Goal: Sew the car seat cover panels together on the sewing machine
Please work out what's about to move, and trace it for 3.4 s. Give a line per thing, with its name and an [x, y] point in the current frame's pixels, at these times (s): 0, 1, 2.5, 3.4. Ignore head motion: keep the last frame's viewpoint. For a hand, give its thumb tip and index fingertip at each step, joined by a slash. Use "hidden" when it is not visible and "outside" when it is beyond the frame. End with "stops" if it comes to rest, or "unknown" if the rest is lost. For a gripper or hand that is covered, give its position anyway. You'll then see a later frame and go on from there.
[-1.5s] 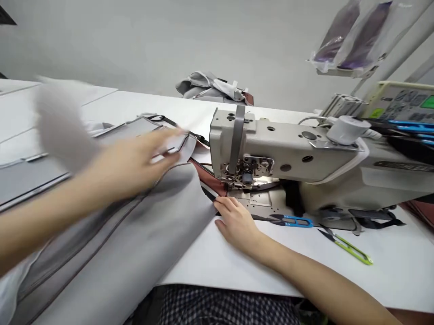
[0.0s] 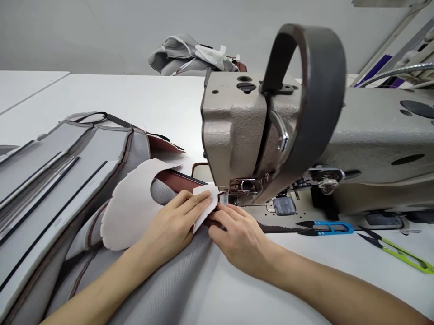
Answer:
large maroon and gray car seat cover: [85, 226] [74, 249] [95, 263] [112, 225]
small curved maroon panel with white backing: [139, 200] [168, 195] [171, 203] [177, 190]
left hand: [196, 211]/[213, 204] [219, 206]/[233, 208] [224, 217]/[234, 212] [231, 209]/[230, 216]
right hand: [218, 228]/[215, 236] [241, 222]/[238, 232] [251, 228]/[249, 242] [245, 223]/[244, 229]

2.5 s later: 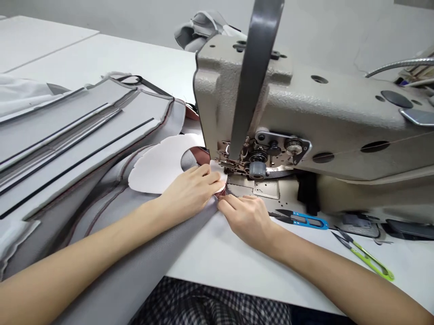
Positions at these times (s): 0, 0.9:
large maroon and gray car seat cover: [95, 185] [112, 163]
small curved maroon panel with white backing: [166, 162] [174, 153]
left hand: [210, 187]/[221, 186] [218, 181]/[216, 188]
right hand: [232, 201]/[227, 212] [228, 197]/[226, 203]

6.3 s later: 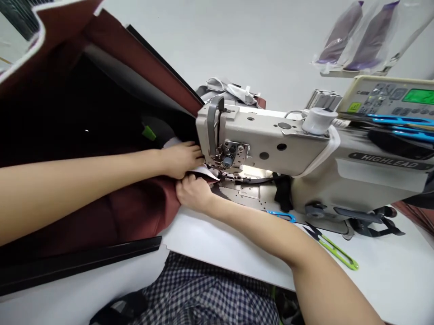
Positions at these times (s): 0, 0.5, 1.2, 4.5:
large maroon and gray car seat cover: [95, 199] [126, 197] [145, 181] [75, 229]
right hand: [182, 186]/[183, 184] [202, 219]/[197, 210] [208, 208]/[204, 209] unknown

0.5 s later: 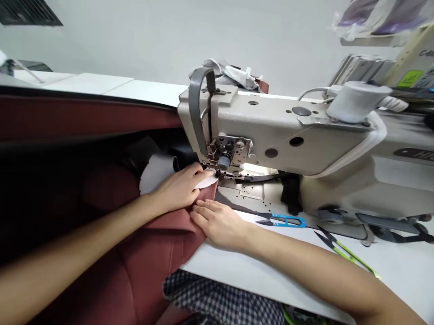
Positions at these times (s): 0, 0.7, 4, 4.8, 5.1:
large maroon and gray car seat cover: [102, 208] [125, 186] [47, 246] [22, 223] [55, 213]
small curved maroon panel with white backing: [166, 173] [171, 176] hidden [175, 183] [174, 183]
left hand: [196, 182]/[210, 174] [206, 193]/[209, 191] [205, 218]/[203, 218] [200, 203]/[208, 200] [202, 200]/[209, 201]
right hand: [198, 226]/[192, 215] [204, 214]/[200, 214] unknown

